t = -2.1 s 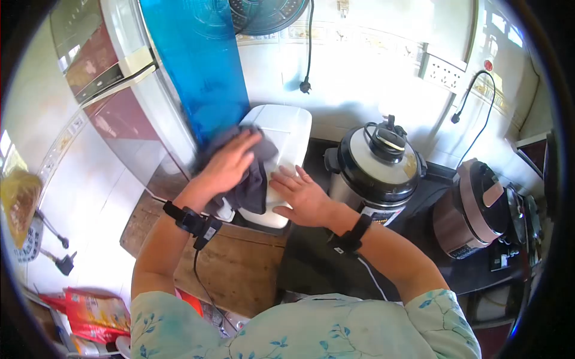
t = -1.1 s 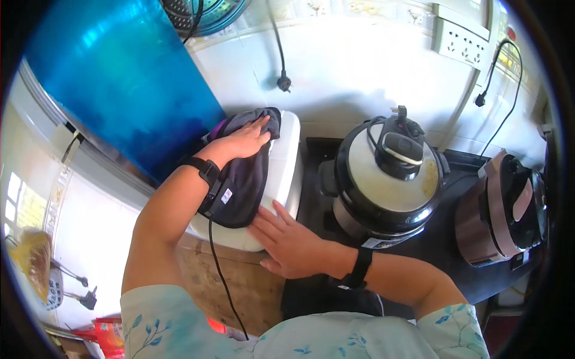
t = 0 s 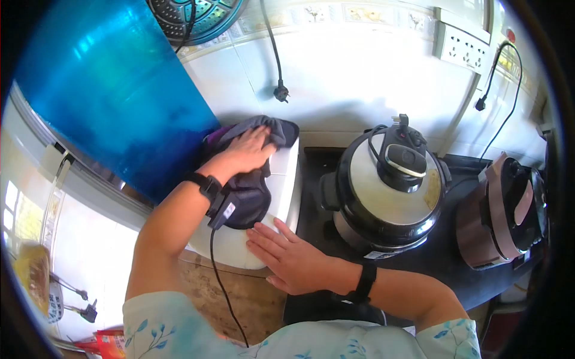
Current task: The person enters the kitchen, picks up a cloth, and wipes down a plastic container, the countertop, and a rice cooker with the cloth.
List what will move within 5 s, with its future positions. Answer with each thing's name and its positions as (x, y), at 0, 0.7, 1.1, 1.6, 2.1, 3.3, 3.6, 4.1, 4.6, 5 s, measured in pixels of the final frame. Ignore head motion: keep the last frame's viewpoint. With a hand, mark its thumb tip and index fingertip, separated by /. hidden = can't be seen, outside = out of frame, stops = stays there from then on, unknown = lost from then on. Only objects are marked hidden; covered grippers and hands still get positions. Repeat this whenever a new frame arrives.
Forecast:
purple and gray cloth: (247, 166) (248, 165) (254, 169) (251, 173) (233, 275) (311, 265) (271, 267) (292, 213) (278, 239) (274, 233)
left hand: (273, 146)/(264, 126) (265, 172)/(266, 157) (286, 144)/(282, 131) (279, 177)/(282, 162) (268, 298)/(275, 283) (224, 266)/(220, 253) (218, 249)/(215, 234) (222, 250)/(216, 234) (219, 249)/(218, 234) (218, 250)/(211, 232)
right hand: (273, 276)/(252, 241) (277, 275)/(253, 241) (276, 276)/(252, 241) (279, 274)/(251, 240) (291, 289)/(284, 289) (286, 272)/(280, 255) (259, 258)/(249, 238) (274, 199)/(274, 172) (274, 230)/(260, 209) (262, 239)/(251, 219)

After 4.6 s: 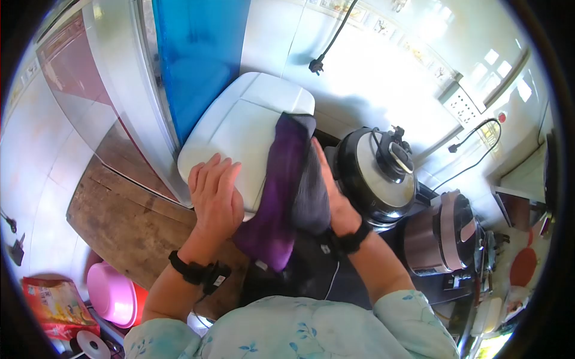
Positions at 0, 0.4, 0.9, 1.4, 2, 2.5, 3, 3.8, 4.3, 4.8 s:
purple and gray cloth: (287, 188) (289, 180) (293, 173) (280, 200) (279, 195) (235, 303) (167, 296) (221, 181) (202, 221) (200, 233)
white lidded plastic container: (244, 139) (244, 139) (244, 139) (244, 139) (244, 139) (244, 139) (244, 139) (244, 139) (246, 143) (243, 156)
left hand: (228, 182)/(236, 162) (228, 182)/(233, 157) (226, 181)/(233, 155) (227, 181)/(232, 155) (228, 180)/(234, 156) (211, 259)/(215, 249) (201, 265)/(192, 248) (237, 167)/(232, 153) (218, 202)/(210, 194) (182, 189)/(197, 184)
right hand: (285, 178)/(279, 153) (275, 183)/(268, 160) (287, 161)/(282, 141) (272, 210)/(266, 188) (268, 200)/(261, 178) (257, 325)/(222, 304) (270, 211)/(275, 184) (284, 174)/(297, 150) (282, 161)/(281, 168) (280, 179)/(280, 185)

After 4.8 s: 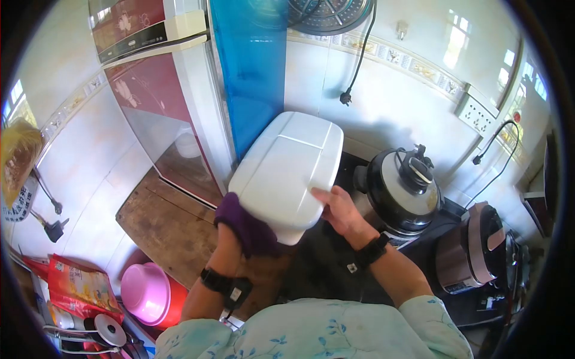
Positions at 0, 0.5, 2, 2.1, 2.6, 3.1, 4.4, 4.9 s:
purple and gray cloth: (247, 229) (179, 286) (311, 255) (324, 255) (380, 260) (425, 266) (421, 256) (426, 265)
white lidded plastic container: (287, 175) (253, 228) (402, 292) (411, 291) (432, 286) (452, 290) (465, 285) (455, 287)
left hand: (237, 192)/(249, 190) (182, 259)/(187, 255) (336, 248)/(335, 241) (346, 247)/(346, 238) (381, 279)/(394, 261) (431, 281)/(439, 268) (416, 263)/(426, 256) (434, 260)/(440, 253)
right hand: (315, 187)/(315, 193) (334, 231)/(324, 224) (459, 286)/(451, 288) (464, 286)/(457, 288) (442, 309)/(451, 287) (445, 306)/(452, 290) (455, 303)/(459, 300) (451, 300)/(459, 288)

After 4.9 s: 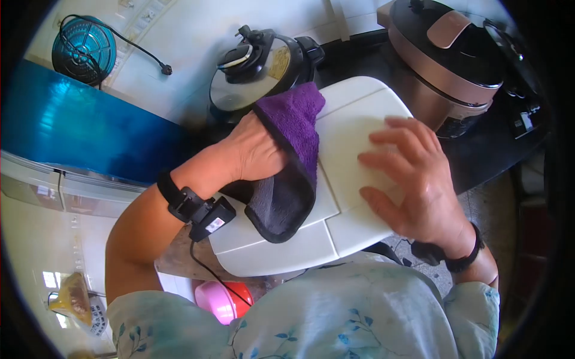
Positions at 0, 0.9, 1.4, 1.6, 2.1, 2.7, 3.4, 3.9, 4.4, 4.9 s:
purple and gray cloth: (286, 157) (229, 231) (280, 225) (248, 228) (292, 215) (244, 218) (89, 314) (323, 242) (239, 229) (174, 272)
white lidded plastic container: (316, 180) (288, 228) (331, 234) (322, 234) (309, 221) (284, 225) (225, 247) (235, 224) (177, 247) (148, 258)
left hand: (296, 141)/(310, 122) (248, 276)/(256, 254) (304, 271)/(326, 249) (262, 286)/(279, 273) (317, 269)/(339, 252) (252, 257)/(272, 225) unknown
right hand: (379, 187)/(377, 160) (359, 163)/(363, 136) (353, 171)/(362, 136) (362, 157)/(367, 131) (421, 116)/(390, 109) (445, 149)/(393, 111) (373, 130)/(353, 85) (462, 211)/(453, 160) (249, 253)/(228, 216) (178, 288)/(154, 274)

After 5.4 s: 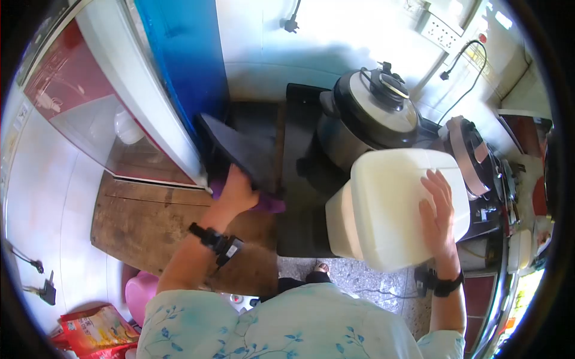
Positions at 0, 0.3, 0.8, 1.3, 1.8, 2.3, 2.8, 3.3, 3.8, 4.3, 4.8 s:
purple and gray cloth: (238, 162) (249, 147) (258, 124) (250, 207) (293, 95) (293, 111) (283, 247) (217, 231) (201, 261) (183, 233) (181, 240)
white lidded plastic container: (395, 211) (393, 205) (386, 196) (393, 205) (399, 194) (398, 189) (398, 205) (392, 209) (385, 212) (418, 212) (420, 203)
left hand: (269, 186)/(265, 162) (266, 140)/(249, 130) (276, 127)/(272, 118) (255, 204)/(258, 190) (308, 91)/(309, 84) (308, 112)/(305, 108) (300, 254)/(304, 244) (238, 225)/(239, 214) (198, 265)/(189, 251) (195, 237)/(186, 225) (345, 189)/(352, 200)
right hand: (424, 200)/(426, 180) (419, 202)/(419, 186) (415, 196)/(418, 182) (418, 198)/(419, 182) (416, 198)/(419, 181) (415, 200)/(418, 183) (416, 201)/(418, 181) (418, 202)/(418, 182) (417, 200)/(416, 179) (423, 210)/(428, 191) (470, 193)/(458, 196)

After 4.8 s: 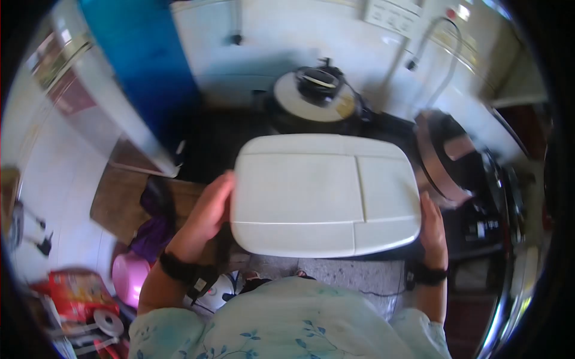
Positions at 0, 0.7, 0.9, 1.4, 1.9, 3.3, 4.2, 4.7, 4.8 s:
purple and gray cloth: (155, 220) (155, 220) (155, 220) (155, 220) (155, 220) (155, 220) (158, 218) (145, 208) (120, 193)
white lidded plastic container: (325, 195) (253, 211) (217, 201) (176, 174) (179, 167) (193, 118) (202, 110) stops
left hand: (225, 170)/(241, 182) (169, 215)/(175, 217) (134, 216)/(145, 213) (118, 212)/(123, 203) (134, 223)/(137, 209) (166, 152)/(169, 146) (162, 221)/(155, 204) (117, 194)/(118, 194) (92, 181)/(94, 181)
right hand: (425, 192)/(410, 197) (348, 202)/(340, 210) (277, 170)/(278, 174) (197, 108)/(214, 119) (196, 102)/(213, 107) (259, 134)/(261, 129) (330, 169)/(326, 165) (310, 165)/(310, 162) (315, 164)/(317, 162)

